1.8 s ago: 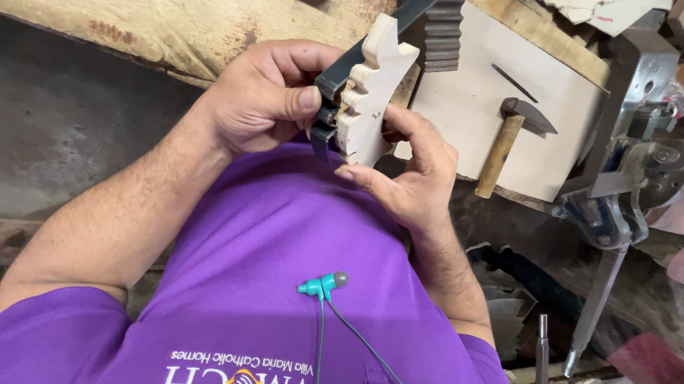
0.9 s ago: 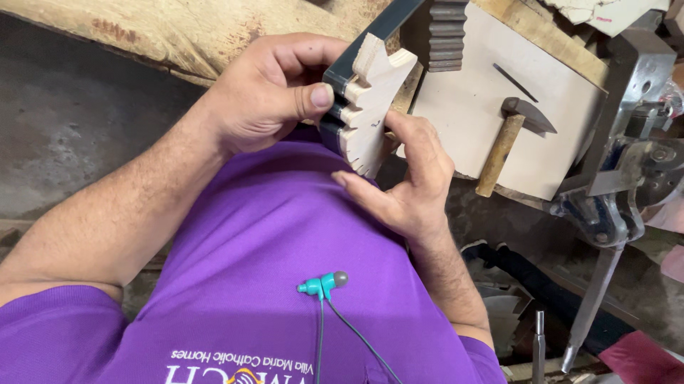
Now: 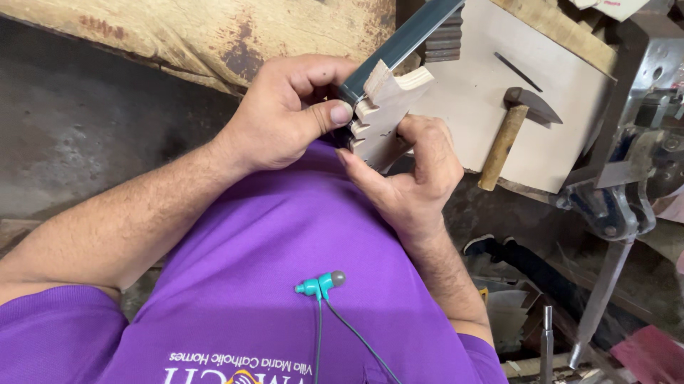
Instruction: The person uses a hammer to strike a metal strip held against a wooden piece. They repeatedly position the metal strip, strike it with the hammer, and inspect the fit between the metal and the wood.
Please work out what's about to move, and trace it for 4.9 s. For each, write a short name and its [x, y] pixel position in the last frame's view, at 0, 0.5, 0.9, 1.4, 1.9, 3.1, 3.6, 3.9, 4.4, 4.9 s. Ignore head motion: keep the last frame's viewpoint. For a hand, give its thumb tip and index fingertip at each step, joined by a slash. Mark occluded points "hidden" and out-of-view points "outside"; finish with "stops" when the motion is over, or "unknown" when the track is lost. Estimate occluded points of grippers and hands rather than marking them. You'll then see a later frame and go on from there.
dark blue bent metal strip: [390, 49] [392, 55] [408, 57] [436, 39] [400, 32] [404, 30] [405, 30] [406, 30] stops
notched plywood template: [385, 115] [450, 105] [443, 110] stops
wooden-handled hammer: [510, 128] [510, 128] [510, 128] [510, 128] [510, 128] [482, 123] [490, 126] [505, 135] [465, 103] [463, 102]
left hand: [349, 109]/[369, 89] [360, 108]/[368, 92] [381, 109]/[384, 99] [422, 81]/[444, 32] [409, 13]/[400, 8] stops
right hand: [342, 151]/[395, 127] [424, 121]/[464, 106] [400, 164]/[408, 145] [417, 147]/[424, 145] [464, 145]/[496, 138] [435, 181]/[481, 141] [436, 176]/[482, 144] [440, 182]/[499, 152] [432, 174]/[477, 137] [434, 172]/[480, 136]

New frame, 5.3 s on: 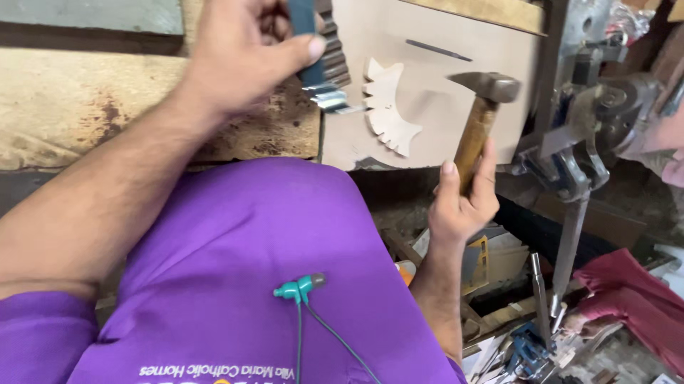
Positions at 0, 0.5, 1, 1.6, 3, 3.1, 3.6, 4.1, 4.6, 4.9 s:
dark blue bent metal strip: [307, 45] [216, 54] [215, 68] [161, 81] [238, 69] [254, 71] [301, 96] [309, 140] [422, 180] [512, 173]
notched plywood template: [385, 109] [385, 109] [314, 119] [220, 113] [259, 139] [267, 143] [306, 159] [392, 111] [399, 103] [399, 103]
wooden-handled hammer: [479, 123] [465, 109] stops
left hand: [311, 45]/[302, 19] [193, 83]/[244, 31] [201, 152]/[218, 67] [156, 134]/[165, 113] [216, 150]/[215, 130] [226, 152]/[226, 132] [262, 171]/[259, 150] [268, 221]/[268, 198] [361, 245]/[374, 218] [436, 199]/[457, 182]
right hand: [449, 164]/[489, 139] [388, 136]/[413, 100] [310, 178]/[334, 122] [239, 175]/[248, 102] [244, 177]/[281, 142] [252, 180]/[288, 147] [279, 195]/[321, 165] [368, 132]/[403, 112] [441, 165]/[428, 150] [524, 170]/[514, 153]

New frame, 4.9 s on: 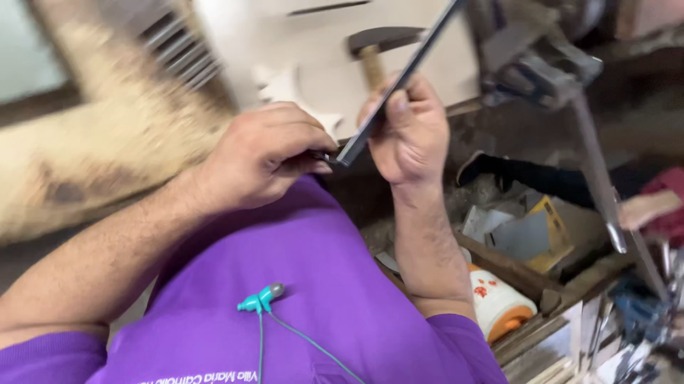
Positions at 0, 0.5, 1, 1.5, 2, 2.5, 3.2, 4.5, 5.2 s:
dark blue bent metal strip: [383, 107] outside outside outside outside [124, 78] [126, 113] [150, 72] [140, 89]
notched plywood template: [289, 98] [289, 98] [289, 98] [289, 98] [289, 98] [238, 104] [162, 124] [178, 125] [260, 85]
steel lever of bending machine: [596, 165] [523, 154] [533, 196] [527, 186] [545, 143] [536, 137] stops
left hand: [322, 167]/[323, 142] outside outside outside outside [85, 157]/[94, 135] [114, 146]/[132, 136] [142, 136]/[145, 133] [108, 127]/[128, 116]
right hand: [397, 97]/[384, 86] [523, 194]/[551, 192] [570, 240]/[587, 244] [546, 230]/[556, 238] [542, 181]/[567, 177] [256, 137]/[259, 91] [176, 185]/[176, 114] [179, 169]/[180, 124] [251, 107]/[261, 55]

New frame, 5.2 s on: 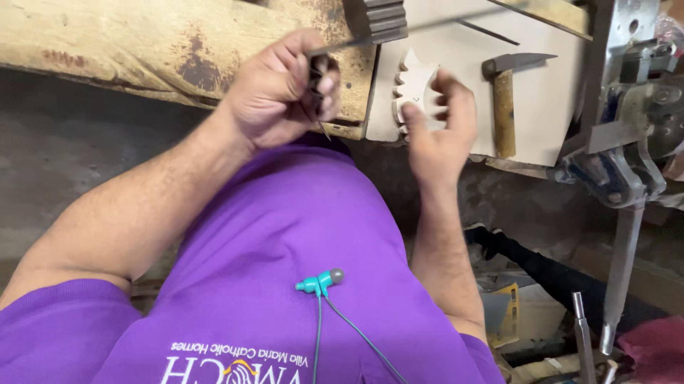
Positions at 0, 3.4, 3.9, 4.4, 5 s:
dark blue bent metal strip: [347, 45] [350, 49] [333, 40] [314, 30] [275, 34]
notched plywood template: [415, 94] [375, 94] [375, 94] [375, 94] [386, 87]
wooden-handled hammer: [503, 98] [393, 74] [393, 61] [475, 97] [446, 93]
left hand: [298, 60]/[314, 60] [346, 13]/[346, 29] unknown
right hand: [397, 107]/[433, 70] [393, 152]/[429, 112] [397, 147]/[428, 103] [461, 142]/[490, 114] [380, 121]/[406, 91]

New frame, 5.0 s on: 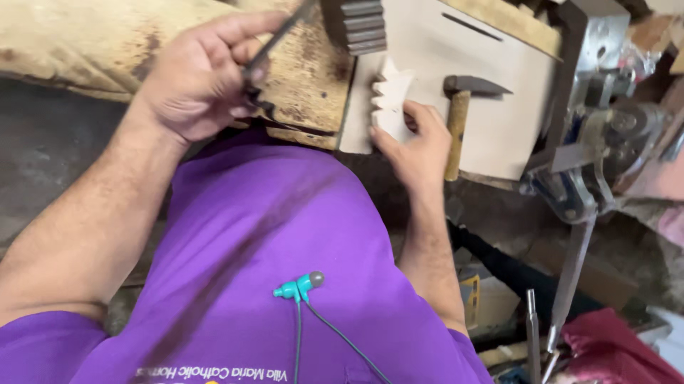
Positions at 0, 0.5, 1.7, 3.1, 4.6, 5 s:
dark blue bent metal strip: [280, 37] [272, 51] [318, 38] [344, 11] outside [535, 118]
notched plywood template: [391, 105] [274, 82] [294, 103] [383, 78] stops
left hand: [238, 71]/[278, 24] [242, 101]/[289, 27] [270, 100]/[266, 93] [338, 48]/[301, 33] [124, 134]/[106, 114] [67, 294]/[248, 291]
right hand: [372, 130]/[400, 102] [298, 143]/[334, 70] [280, 155]/[328, 104] [439, 122]/[466, 107] [408, 103]/[429, 81] [415, 99]/[428, 72]

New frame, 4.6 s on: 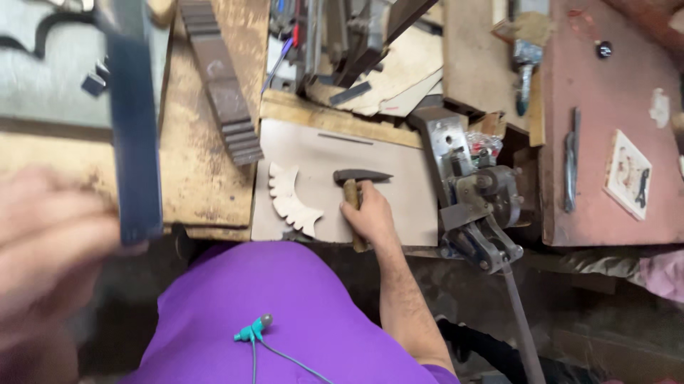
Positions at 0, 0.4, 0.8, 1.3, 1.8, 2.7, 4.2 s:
dark blue bent metal strip: [134, 128] [309, 180] outside outside outside outside hidden
wooden-handled hammer: [353, 199] [368, 197] [389, 188] [452, 141] [491, 76] [465, 56] [363, 145]
left hand: [119, 233]/[111, 221] [85, 282]/[158, 246] outside outside outside outside unknown
right hand: [345, 203]/[357, 185] [348, 199]/[356, 179] [361, 199]/[375, 173] [400, 125]/[408, 129] [438, 50]/[455, 43] [423, 48]/[423, 61] [353, 168]/[365, 154]

